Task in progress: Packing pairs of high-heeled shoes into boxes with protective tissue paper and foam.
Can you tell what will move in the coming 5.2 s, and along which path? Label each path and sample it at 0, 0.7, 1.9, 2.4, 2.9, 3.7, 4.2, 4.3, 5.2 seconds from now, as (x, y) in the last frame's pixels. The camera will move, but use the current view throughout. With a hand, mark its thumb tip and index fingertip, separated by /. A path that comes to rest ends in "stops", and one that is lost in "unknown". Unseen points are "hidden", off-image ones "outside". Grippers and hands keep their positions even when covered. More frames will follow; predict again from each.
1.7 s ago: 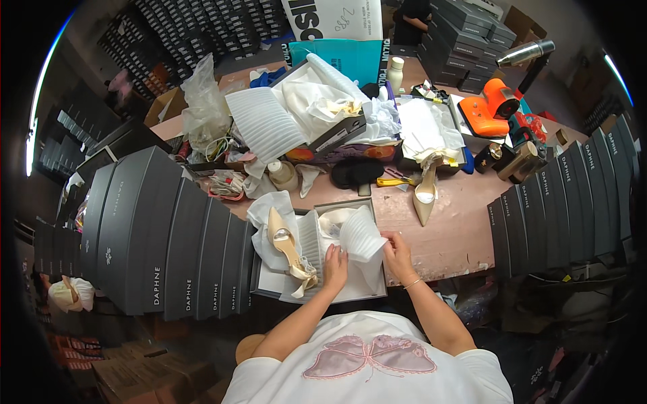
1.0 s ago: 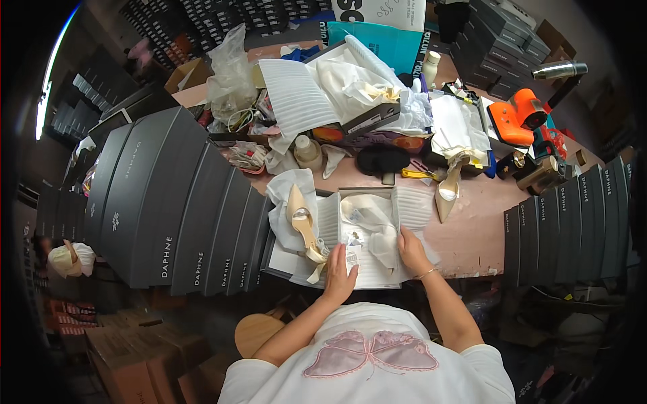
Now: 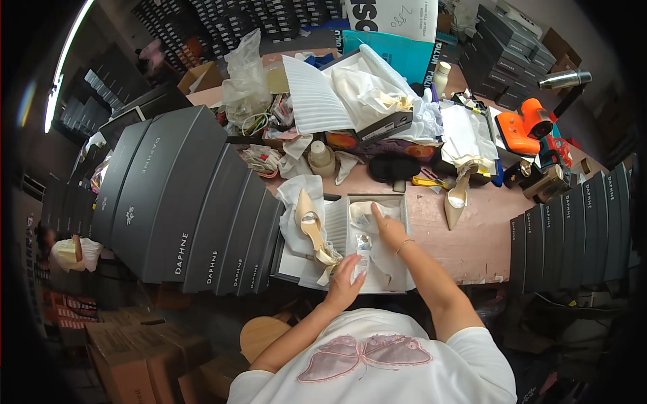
beige high-heeled shoe: (376, 232) (387, 246) (399, 232) (505, 221) (385, 269) (363, 268) (360, 268) (360, 270) (371, 279)
white tissue shoe bag: (372, 232) (373, 233) (375, 213) (396, 208) (377, 226) stops
white toe insert: hidden hidden hidden hidden (376, 248) (350, 256) (379, 233) stops
small blue and white desiccant packet: (363, 242) (428, 203) hidden hidden hidden hidden hidden hidden hidden
left hand: (363, 273)/(358, 257) (364, 248)/(365, 238) (331, 213)/(338, 212) (376, 234)/(376, 234) (359, 264)/(371, 262) (335, 263)/(330, 253) (322, 262)/(332, 254) (324, 264)/(334, 255) (333, 224)/(347, 229)
right hand: (381, 228)/(375, 203) (422, 232)/(424, 219) (391, 283)/(390, 254) (439, 265)/(446, 245) (393, 263)/(388, 245) (344, 270)/(350, 256) (347, 264)/(349, 255) (349, 264)/(350, 260) (330, 261)/(331, 249)

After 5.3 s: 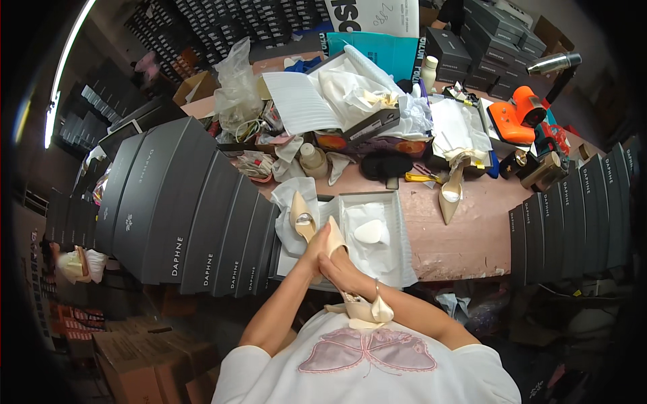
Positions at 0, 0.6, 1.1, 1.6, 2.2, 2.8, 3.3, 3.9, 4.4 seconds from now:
beige high-heeled shoe: (349, 273) (341, 277) (344, 277) (334, 272) (348, 275) (337, 272) (342, 273) (353, 273) (363, 258)
white toe insert: (369, 231) (369, 231) (369, 231) (368, 227) (341, 257) (333, 251) (340, 251) (350, 249) hidden
left hand: (324, 220)/(337, 225) (316, 228)/(327, 230) (325, 223)/(335, 229) (310, 250)/(336, 249) (345, 270)/(339, 257) (324, 255)/(339, 256) (330, 260)/(344, 264) (342, 256)/(357, 261) (349, 241)/(357, 235)
right hand: (320, 254)/(322, 242) (323, 275)/(320, 265) (315, 261)/(324, 263) (366, 253)/(364, 245) (355, 259)/(355, 255) (369, 262)/(370, 258) (378, 242)/(378, 230) (355, 259)/(362, 250) (375, 234)/(379, 193)

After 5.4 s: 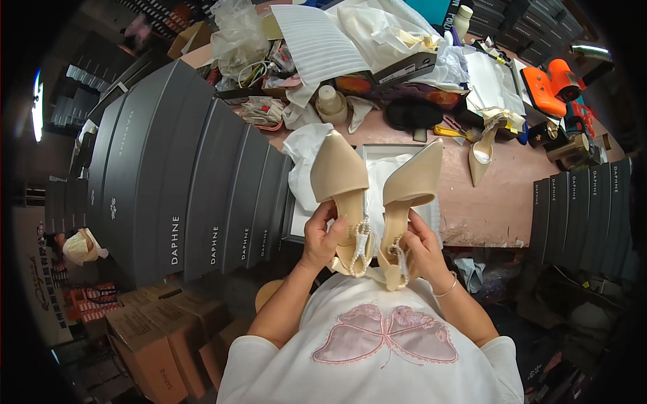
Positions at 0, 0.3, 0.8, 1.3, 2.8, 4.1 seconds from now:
beige high-heeled shoe: (346, 202) (360, 211) (374, 212) (385, 207) (420, 238) (399, 219)
beige high-heeled shoe: (403, 210) (401, 218) (413, 222) (440, 211) (465, 197) (465, 197)
white tissue shoe bag: (303, 162) (303, 162) (303, 162) (303, 162) (303, 162) (334, 205)
left hand: (343, 217)/(342, 200) (355, 225)/(355, 204) (354, 227)/(350, 200) (377, 238)/(385, 218) (420, 254)/(418, 241) (343, 211)/(339, 202)
right hand: (405, 235)/(401, 209) (411, 245)/(405, 215) (421, 251)/(422, 227) (427, 242)/(423, 230) (443, 221)/(421, 214) (452, 201)/(418, 207)

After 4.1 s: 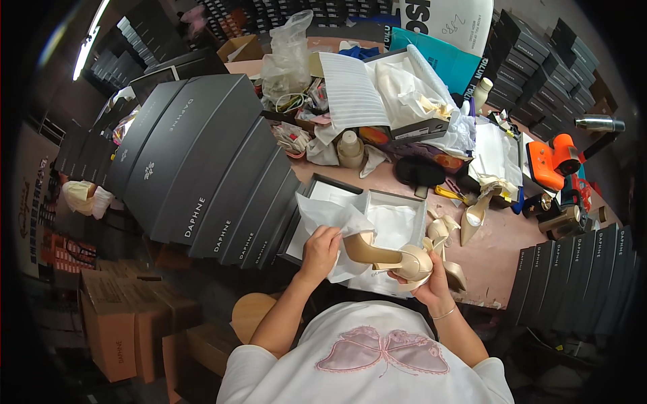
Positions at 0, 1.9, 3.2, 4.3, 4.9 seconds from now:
beige high-heeled shoe: (386, 257) (489, 263) stops
beige high-heeled shoe: (444, 252) (435, 252) (426, 259) (462, 254) (445, 249)
white tissue shoe bag: (334, 230) (494, 256) stops
white tissue shoe bag: (391, 224) (391, 224) (386, 224) (452, 235) (441, 243)
left hand: (340, 238)/(338, 230) (422, 278)/(427, 269) (360, 246)/(358, 245) (433, 280)/(441, 272) (428, 322)/(440, 315)
right hand: (436, 250)/(404, 250) (460, 281)/(466, 268) (456, 270)/(437, 260) (482, 272)/(473, 255) (461, 262)/(451, 243)

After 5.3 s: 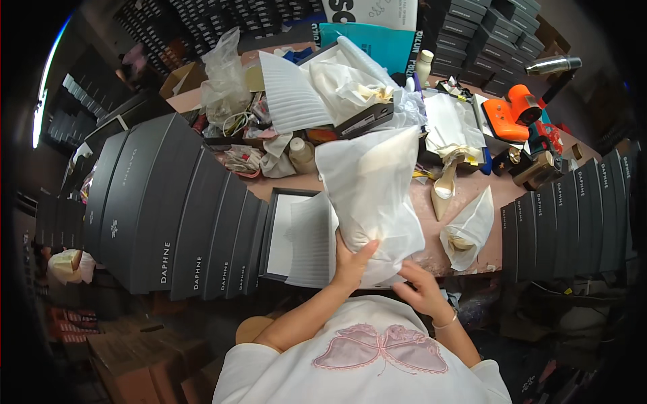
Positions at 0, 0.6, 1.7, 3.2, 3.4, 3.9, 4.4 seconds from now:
beige high-heeled shoe: (466, 234) (466, 234) (466, 234) (373, 252) (356, 232) (360, 230) hidden
beige high-heeled shoe: (372, 207) (444, 246) (341, 236) hidden hidden hidden hidden
white tissue shoe bag: (470, 226) (470, 226) (470, 226) (376, 247) (362, 227) (357, 230) hidden
white tissue shoe bag: (370, 202) (446, 246) (333, 223) hidden hidden hidden hidden
white ribbed foam sheet: (318, 240) (318, 240) (334, 243) (368, 254) (368, 254) (368, 254) (350, 234)
left hand: (379, 244)/(360, 221) (354, 220)/(356, 215) (347, 278)/(345, 269) (334, 267)/(335, 225) (328, 218)/(309, 191) (381, 244)/(368, 230) (319, 263)/(312, 258)
right hand: (395, 294)/(391, 262) (438, 268)/(435, 250) (348, 271)/(352, 258) (426, 271)/(402, 253) (374, 270)/(378, 249) (404, 269)/(399, 274) (372, 256)/(372, 245)

